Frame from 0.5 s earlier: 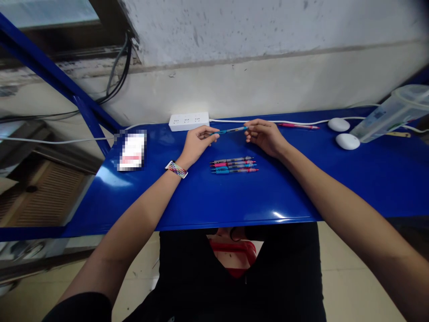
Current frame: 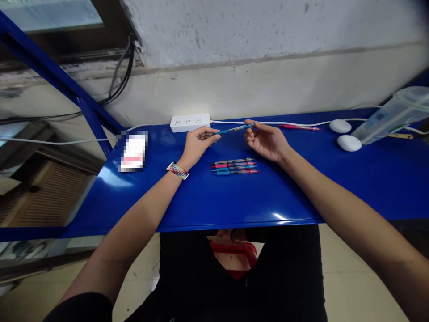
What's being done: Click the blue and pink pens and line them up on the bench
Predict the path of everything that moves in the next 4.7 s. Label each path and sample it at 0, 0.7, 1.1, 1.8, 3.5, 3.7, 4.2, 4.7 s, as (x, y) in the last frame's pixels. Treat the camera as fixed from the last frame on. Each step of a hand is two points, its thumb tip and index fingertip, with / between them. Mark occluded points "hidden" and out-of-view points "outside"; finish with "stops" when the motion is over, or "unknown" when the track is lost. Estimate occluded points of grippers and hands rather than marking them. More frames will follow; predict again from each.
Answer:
blue patterned click pen: (234, 130) (235, 129) (235, 129) (235, 141) (234, 157) stops
left hand: (221, 137)/(220, 133) (221, 137)/(220, 133) (221, 137)/(220, 133) (224, 143)/(223, 142) (222, 158)/(222, 160) (222, 158)/(222, 159) (227, 145)/(228, 148) (225, 144)/(229, 148)
right hand: (252, 123)/(247, 122) (253, 121)/(248, 121) (253, 120)/(249, 122) (243, 144)/(244, 141) (281, 175)/(268, 171) (250, 166)/(242, 161) (241, 155)/(235, 143) (243, 151)/(236, 149)

